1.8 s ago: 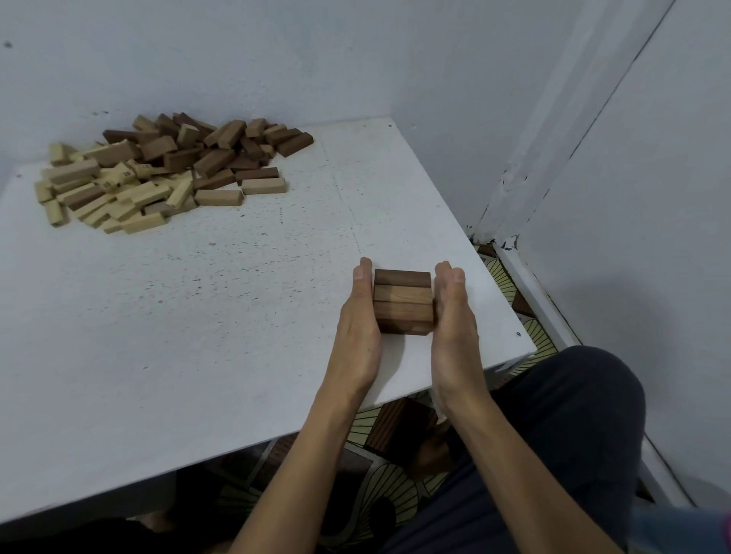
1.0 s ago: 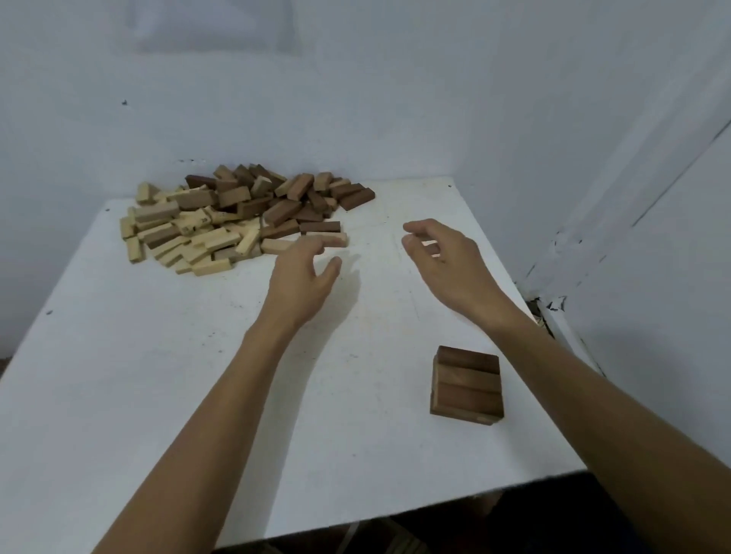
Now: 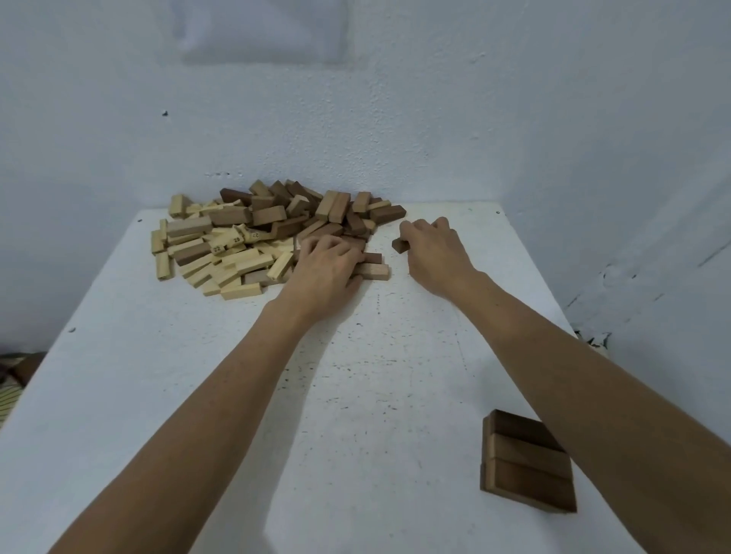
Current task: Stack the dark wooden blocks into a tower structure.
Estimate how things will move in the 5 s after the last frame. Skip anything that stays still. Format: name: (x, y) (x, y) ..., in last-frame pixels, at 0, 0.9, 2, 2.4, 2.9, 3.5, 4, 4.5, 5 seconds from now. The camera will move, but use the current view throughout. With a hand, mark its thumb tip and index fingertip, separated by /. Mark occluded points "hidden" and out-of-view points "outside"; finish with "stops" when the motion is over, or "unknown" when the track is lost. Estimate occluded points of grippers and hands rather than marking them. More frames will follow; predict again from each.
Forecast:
light tan wooden block: (370, 271) (327, 405) (343, 459) (343, 455) (343, 463) (344, 459) (364, 465) (538, 467) (578, 466)
dark reddish-brown wooden block: (367, 258) (320, 387) (315, 462) (320, 455) (319, 466) (320, 463) (337, 468) (508, 461) (550, 461)
dark brown wooden block: (403, 243) (326, 371) (288, 466) (294, 455) (292, 469) (294, 467) (309, 472) (481, 460) (525, 455)
left hand: (359, 272)/(359, 258) (306, 412)/(322, 386) (302, 514)/(298, 421) (304, 484)/(313, 395) (316, 511)/(320, 403) (320, 502)/(303, 378) (334, 507)/(316, 366) (496, 500)/(489, 354) (537, 494)/(539, 361)
right hand: (422, 247)/(408, 244) (345, 367)/(320, 366) (339, 477)/(331, 415) (329, 491)/(327, 415) (331, 503)/(321, 418) (330, 502)/(327, 393) (349, 511)/(344, 388) (512, 517)/(518, 374) (551, 509)/(561, 380)

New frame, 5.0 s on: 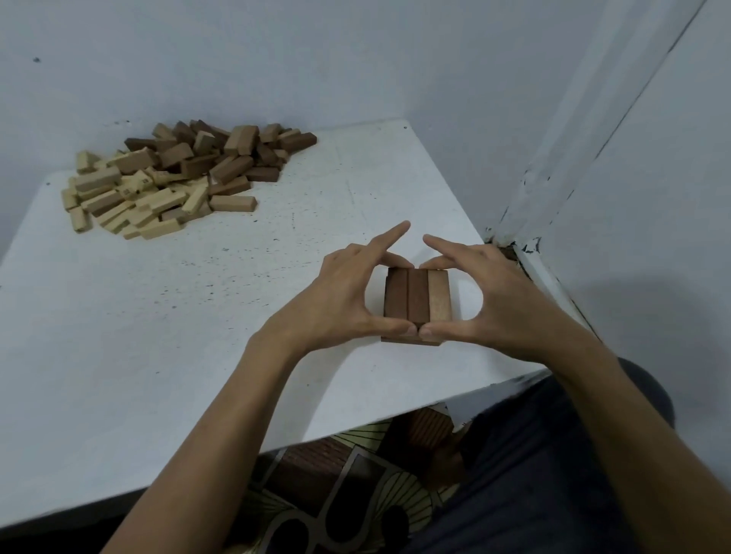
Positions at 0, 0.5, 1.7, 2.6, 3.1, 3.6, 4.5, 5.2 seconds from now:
left hand: (412, 323)/(404, 221) (414, 331)/(411, 231) (414, 335)/(416, 230) (383, 266)/(415, 274) (382, 267)/(389, 252) (383, 263)/(386, 249) (401, 346)/(397, 271) (404, 349)/(398, 270)
right hand: (423, 333)/(426, 234) (419, 334)/(419, 248) (414, 344)/(419, 243) (464, 279)/(451, 256) (457, 284)/(449, 256) (456, 273)/(448, 256) (424, 354)/(431, 266) (425, 352)/(427, 266)

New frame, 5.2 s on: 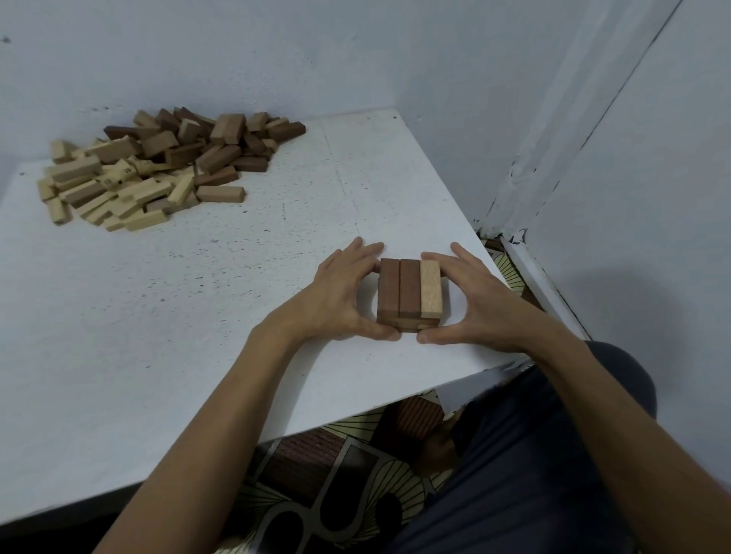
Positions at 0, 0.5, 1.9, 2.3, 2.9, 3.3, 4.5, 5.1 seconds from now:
tan wooden block: (220, 194) (220, 194) (220, 194) (220, 194) (225, 194) (242, 200) (227, 346) (222, 349)
medium brown wooden block: (217, 177) (217, 177) (217, 177) (217, 177) (217, 174) (240, 187) (225, 328) (217, 331)
dark brown wooden block: (250, 164) (250, 164) (250, 164) (250, 164) (244, 161) (255, 170) (220, 311) (214, 315)
left hand: (398, 338)/(391, 260) (408, 327)/(406, 244) (409, 321)/(402, 231) (309, 222)/(304, 195) (207, 197)/(204, 177) (232, 208)/(226, 189) (222, 359)/(222, 322) (203, 365)/(177, 304)
right hand: (420, 339)/(420, 255) (420, 332)/(419, 258) (416, 321)/(426, 226) (340, 194)/(335, 170) (269, 173)/(261, 160) (273, 180)/(277, 180) (240, 343)/(230, 313) (223, 370)/(259, 290)

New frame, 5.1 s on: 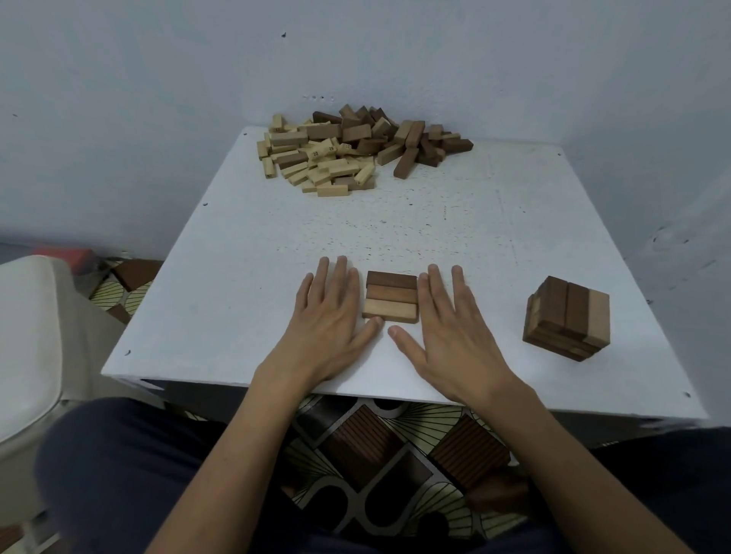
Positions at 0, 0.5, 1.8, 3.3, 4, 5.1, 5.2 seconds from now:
tan wooden block: (389, 310) (392, 309) (393, 309) (581, 317) stops
medium brown wooden block: (391, 294) (392, 293) (393, 293) (588, 299) stops
dark brown wooden block: (392, 280) (392, 278) (392, 279) (591, 283) stops
left hand: (379, 316)/(355, 263) (383, 316)/(360, 265) (375, 317)/(365, 237) (572, 322)/(566, 235) (551, 274)/(552, 254) (560, 278)/(546, 262) (560, 279)/(545, 262)
right hand: (396, 326)/(426, 272) (400, 319)/(425, 271) (412, 317)/(414, 257) (603, 336)/(630, 258) (659, 306)/(644, 277) (640, 301)/(620, 275) (640, 300)/(618, 274)

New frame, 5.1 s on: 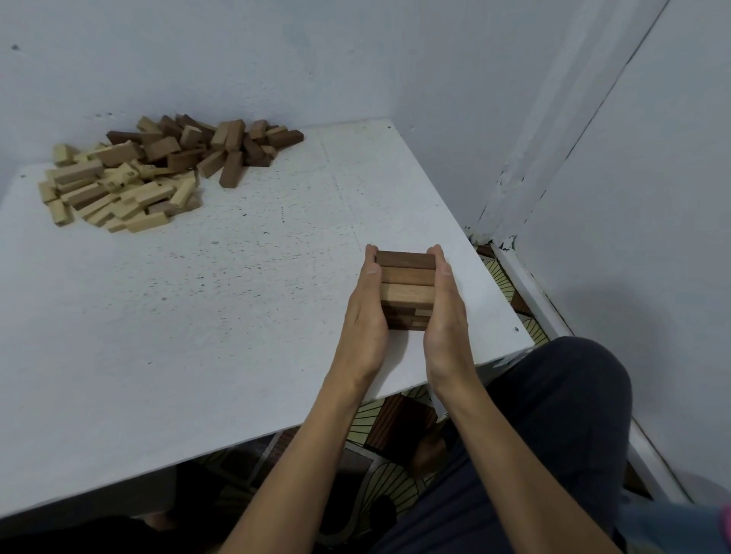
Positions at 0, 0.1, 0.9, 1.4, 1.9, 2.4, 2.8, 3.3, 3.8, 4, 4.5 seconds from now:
left hand: (374, 263)/(374, 245) (374, 264)/(373, 245) (378, 260)/(379, 246) (366, 255)/(416, 263) (376, 253)/(386, 247) (397, 297)/(365, 223) (392, 322)/(392, 241) (394, 315)/(393, 256) (389, 329)/(388, 258) (384, 336)/(384, 270) (387, 336)/(383, 274)
right hand: (441, 267)/(435, 240) (441, 265)/(433, 240) (440, 267)/(432, 245) (457, 257)/(438, 244) (444, 266)/(424, 251) (436, 299)/(446, 237) (421, 322)/(417, 246) (419, 319)/(417, 266) (415, 331)/(415, 264) (415, 336)/(415, 261) (412, 336)/(413, 264)

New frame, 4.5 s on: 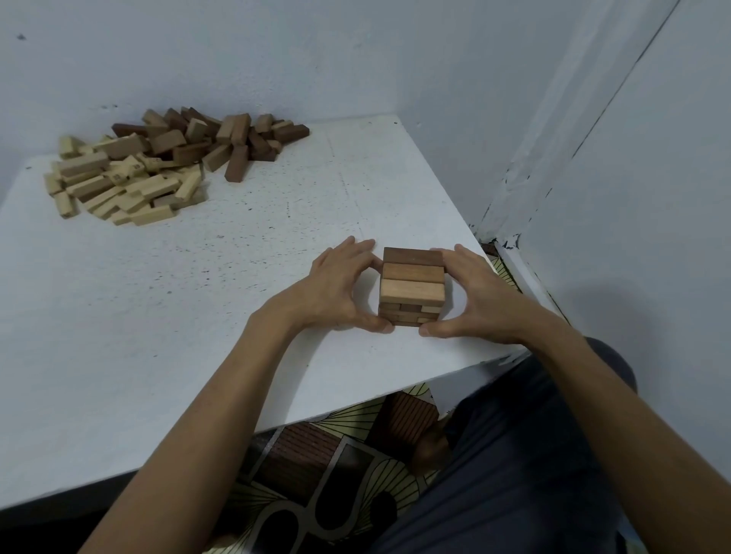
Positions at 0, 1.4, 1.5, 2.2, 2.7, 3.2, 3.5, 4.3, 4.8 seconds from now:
left hand: (392, 333)/(389, 271) (404, 321)/(374, 209) (404, 319)/(372, 207) (397, 308)/(368, 198) (405, 308)/(373, 196) (409, 267)/(363, 213) (395, 260)/(366, 215) (392, 260)/(365, 221) (299, 199)/(302, 181)
right hand: (417, 333)/(419, 260) (419, 329)/(444, 223) (418, 326)/(442, 220) (424, 317)/(444, 213) (419, 316)/(441, 214) (425, 276)/(474, 225) (433, 272)/(467, 227) (437, 271)/(465, 229) (401, 131)/(393, 109)

